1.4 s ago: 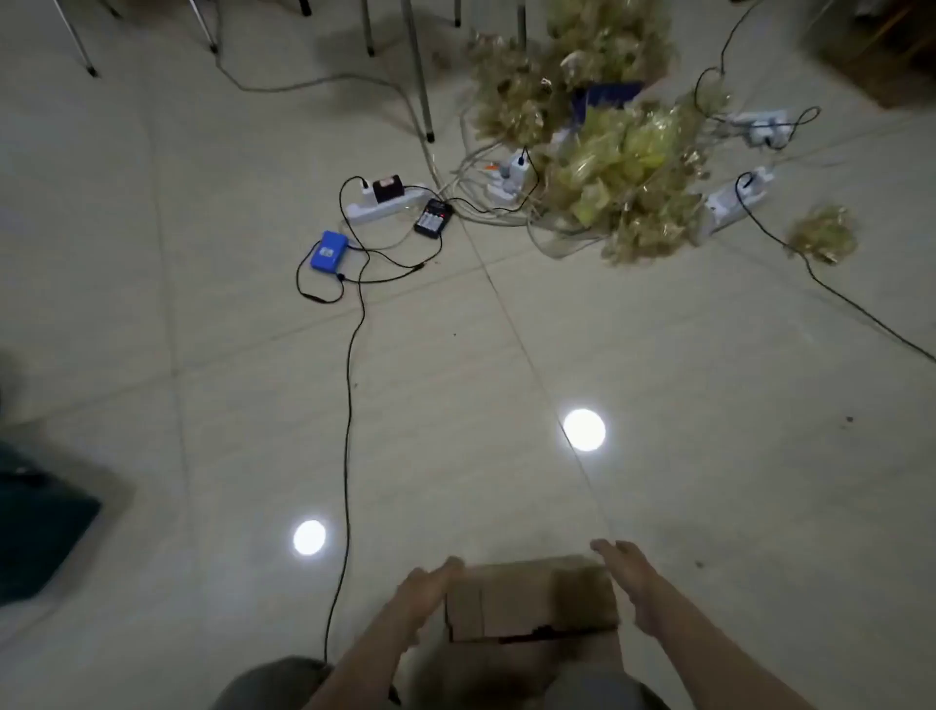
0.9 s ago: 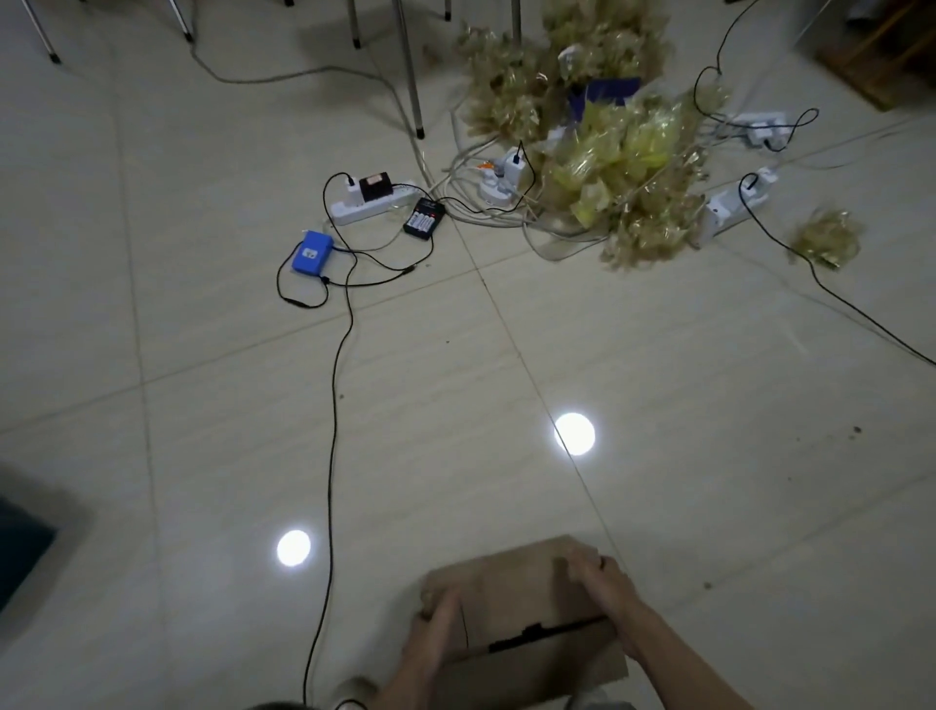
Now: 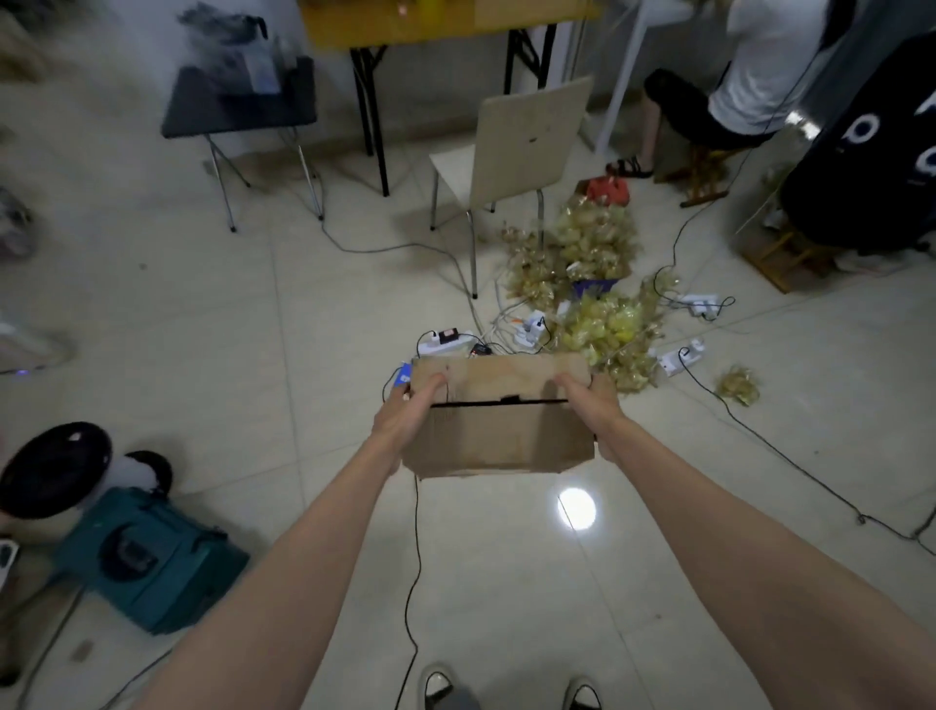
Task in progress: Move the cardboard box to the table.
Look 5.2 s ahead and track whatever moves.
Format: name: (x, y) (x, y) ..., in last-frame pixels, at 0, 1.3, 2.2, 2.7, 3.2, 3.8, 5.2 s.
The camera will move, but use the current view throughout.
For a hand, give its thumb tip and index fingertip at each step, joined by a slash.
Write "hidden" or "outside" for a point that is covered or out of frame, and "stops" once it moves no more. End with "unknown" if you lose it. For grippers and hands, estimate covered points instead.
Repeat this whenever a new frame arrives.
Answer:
cardboard box with handwritten number and label: (500, 414) outside outside outside outside outside outside
left hand: (445, 367)/(425, 384) outside outside outside outside outside outside
right hand: (554, 372)/(570, 378) outside outside outside outside outside outside

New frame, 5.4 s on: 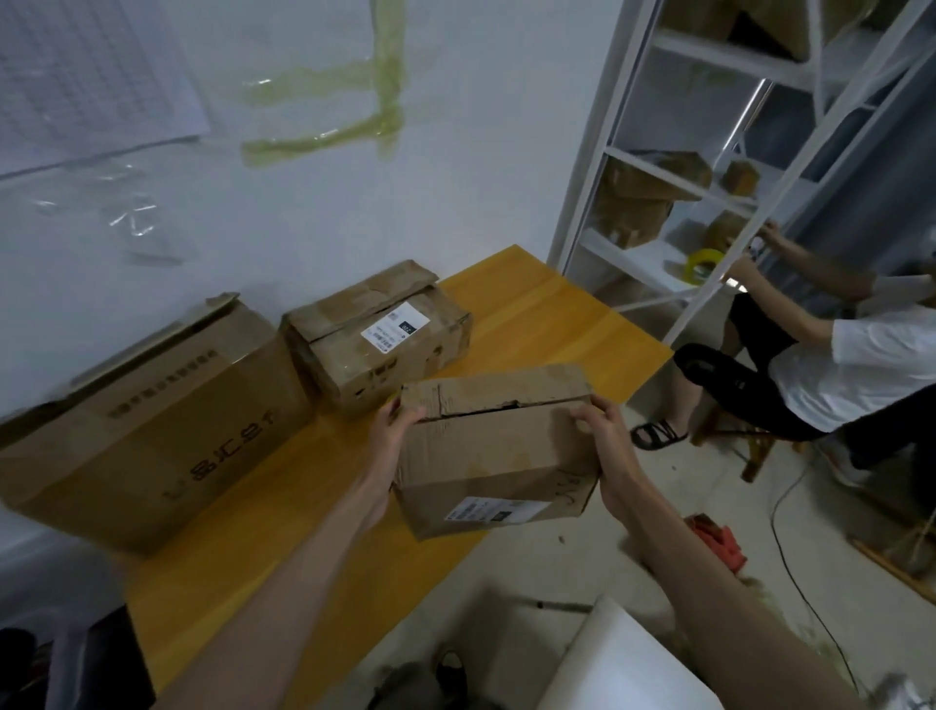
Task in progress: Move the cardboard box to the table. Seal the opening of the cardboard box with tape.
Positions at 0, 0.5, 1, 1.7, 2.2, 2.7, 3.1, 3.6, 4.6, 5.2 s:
cardboard box with handwritten number and label: (496, 451) (518, 382) (533, 353) (493, 367) stops
yellowish packing tape roll: (406, 417) (406, 417) (406, 417) (406, 417) (406, 417) (406, 417) (406, 417) (406, 417) (427, 461) (460, 457)
small pink box cutter: (373, 483) (373, 483) (373, 483) hidden hidden (399, 496) (449, 429) (476, 448) (482, 456) (497, 456)
left hand: (430, 394)/(420, 391) (440, 336)/(421, 337) (493, 315)/(457, 330) (393, 420)/(378, 422) (388, 487)/(376, 475) (410, 498)/(392, 498) (463, 428)/(448, 424) (434, 423)/(416, 418) (445, 491)/(432, 481) (473, 496)/(446, 458)
right hand: (572, 404)/(581, 398) (582, 316)/(588, 322) (581, 295)/(580, 301) (529, 321)/(530, 302) (531, 327)/(542, 311) (510, 338)/(503, 318) (451, 447)/(432, 431) (467, 453)/(474, 452) (477, 465)/(472, 458) (480, 448)/(471, 451)

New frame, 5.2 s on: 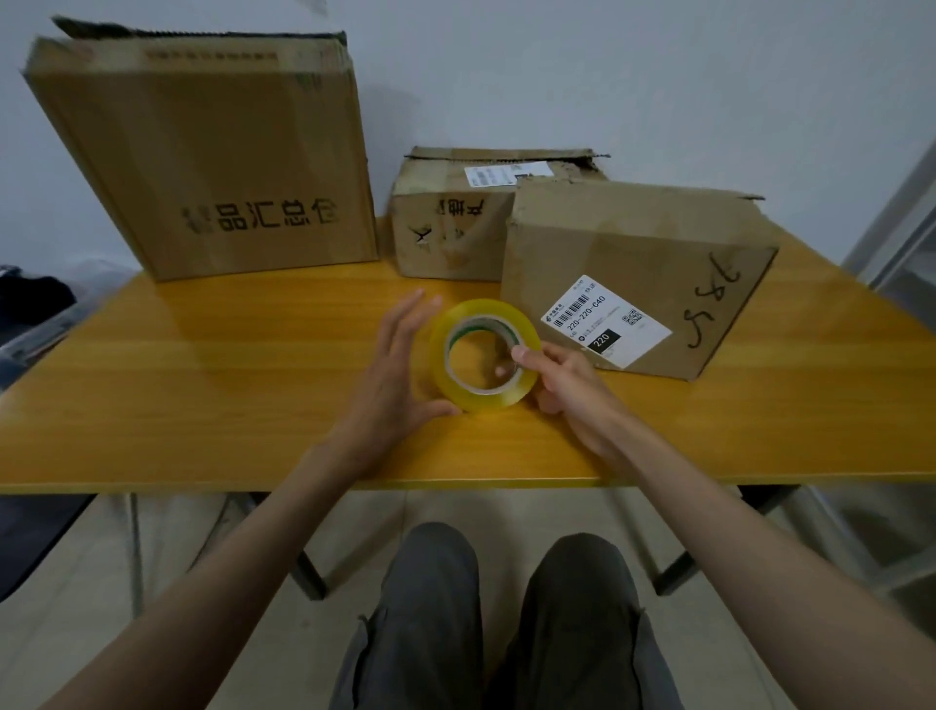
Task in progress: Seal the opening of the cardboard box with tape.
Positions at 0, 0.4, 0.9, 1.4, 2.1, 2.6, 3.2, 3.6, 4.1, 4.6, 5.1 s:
yellowish packing tape roll: (484, 356) (489, 347) (479, 384) (478, 372) (464, 365) (517, 371) (526, 371) (529, 371) stops
small pink box cutter: (541, 387) (555, 388) (552, 373) (549, 358) (540, 359) (578, 346) (586, 345) stops
left hand: (461, 412)/(444, 309) (487, 407)/(442, 312) (487, 388)/(482, 313) (475, 354)/(507, 315) (450, 345)/(425, 325) (512, 369)/(504, 332) (532, 352)/(520, 336) (536, 352)/(518, 344) (542, 350)/(529, 335) (543, 350)/(531, 342) (549, 350)/(536, 338)
right hand: (514, 344)/(503, 352) (524, 340)/(500, 362) (508, 363)/(492, 347) (493, 365)/(496, 324) (496, 359)/(478, 347) (539, 363)/(526, 306) (549, 366)/(533, 312) (550, 366)/(530, 315) (550, 364)/(531, 311) stops

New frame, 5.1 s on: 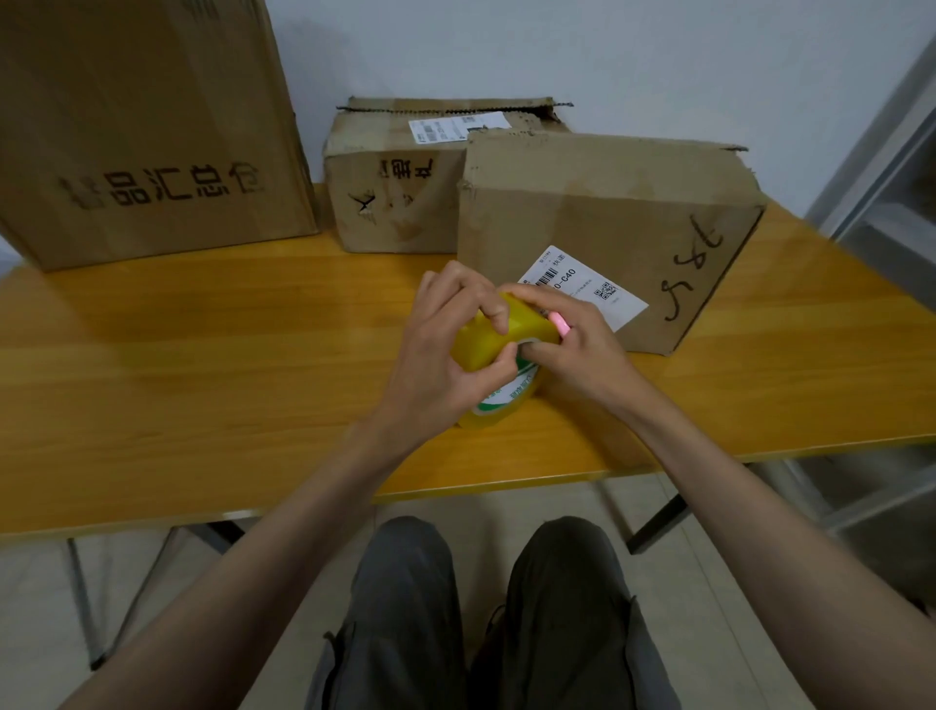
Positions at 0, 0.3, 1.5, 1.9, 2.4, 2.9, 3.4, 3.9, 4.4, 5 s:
yellowish packing tape roll: (499, 356) (500, 354) (507, 355) (505, 355) (497, 352) (470, 353) (485, 365) (487, 365) (504, 365) (521, 368)
small pink box cutter: (559, 324) (555, 319) (559, 320) (558, 319) (546, 313) (503, 373) (535, 385) (537, 383) (557, 376) (575, 362)
left hand: (515, 338)/(500, 325) (509, 341)/(497, 339) (516, 333)/(495, 330) (516, 332)/(502, 323) (508, 342)/(496, 298) (461, 296)/(448, 289) (468, 306)/(470, 294) (464, 314)/(465, 310) (471, 334)/(466, 314) (457, 302)/(460, 309)
right hand: (519, 348)/(496, 288) (516, 348)/(492, 289) (518, 346)/(495, 289) (516, 343)/(494, 284) (508, 335)/(495, 284) (446, 371)/(456, 340) (475, 382)/(475, 353) (480, 385)/(475, 357) (495, 376)/(492, 358) (519, 354)/(537, 376)

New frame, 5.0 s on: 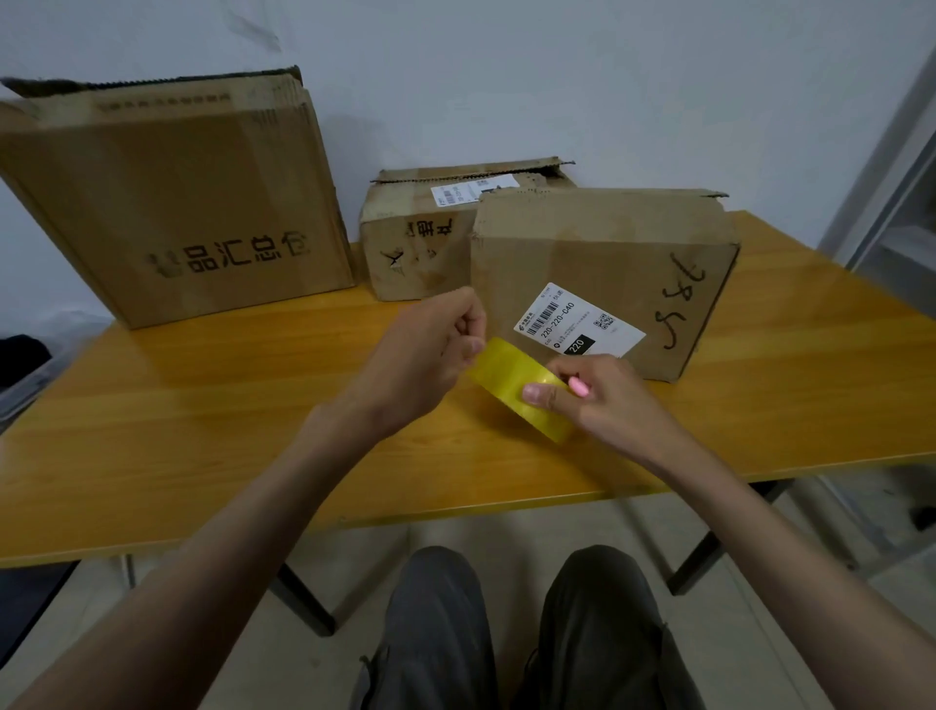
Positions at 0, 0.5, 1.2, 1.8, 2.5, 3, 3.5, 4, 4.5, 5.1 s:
yellowish packing tape roll: (525, 389) (533, 387) (514, 399) (513, 387) (513, 387) (513, 387) (507, 376) (504, 378) (499, 377) (497, 374)
small pink box cutter: (579, 386) (582, 390) (552, 383) (594, 245) (600, 245) (592, 328) (574, 316) (566, 318) (550, 338) (533, 335)
left hand: (473, 339)/(475, 344) (472, 304)/(482, 278) (485, 256)/(522, 205) (515, 241)/(541, 192) (511, 252)/(504, 250) (505, 260)/(501, 241) (513, 347)/(512, 241) (520, 355)/(520, 235) (521, 360)/(517, 225) (530, 359)/(513, 224)
right hand: (527, 380)/(548, 402) (519, 403)/(534, 402) (494, 356)/(524, 398) (523, 247)/(529, 250) (536, 239)/(537, 236) (587, 327)/(549, 302) (566, 328)/(571, 305) (570, 327)/(558, 295) (540, 344)/(545, 321) (516, 333)/(525, 331)

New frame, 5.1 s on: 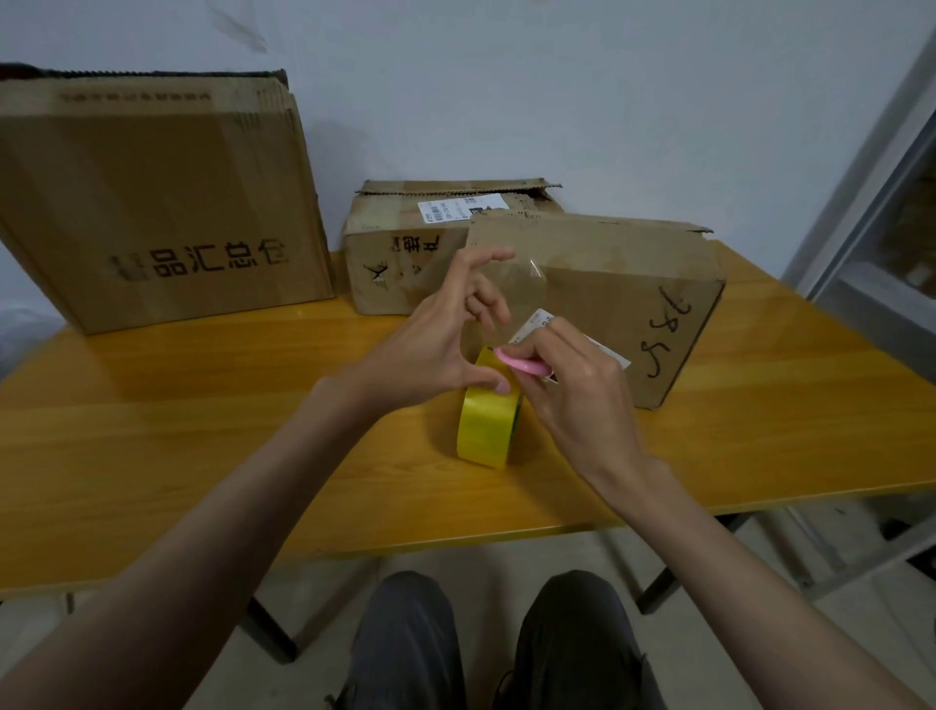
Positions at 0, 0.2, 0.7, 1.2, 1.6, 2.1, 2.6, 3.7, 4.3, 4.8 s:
yellowish packing tape roll: (490, 408) (490, 406) (489, 403) (496, 400) (498, 399) (499, 396) (505, 397) (507, 404) stops
small pink box cutter: (524, 363) (521, 359) (515, 351) (535, 356) (526, 352) (527, 347) (554, 354) hidden hidden hidden
strip of clear tape: hidden hidden hidden hidden hidden hidden hidden (522, 294) (450, 248) (466, 246)
left hand: (520, 388)/(507, 250) (519, 386)/(510, 252) (518, 383)/(512, 254) (524, 385)/(511, 248) (526, 386)/(514, 249) (525, 382)/(517, 247) (529, 384)/(524, 245) (522, 364)/(521, 248) (472, 317)/(444, 232) (480, 349)/(483, 326)
right hand: (507, 361)/(515, 359) (504, 355)/(513, 356) (499, 364)/(505, 348) (521, 356)/(530, 352) (513, 348)/(524, 346) (511, 351)/(522, 346) (541, 358)/(550, 351) (508, 364)/(525, 347) (512, 368)/(523, 358) (511, 367)/(528, 360)

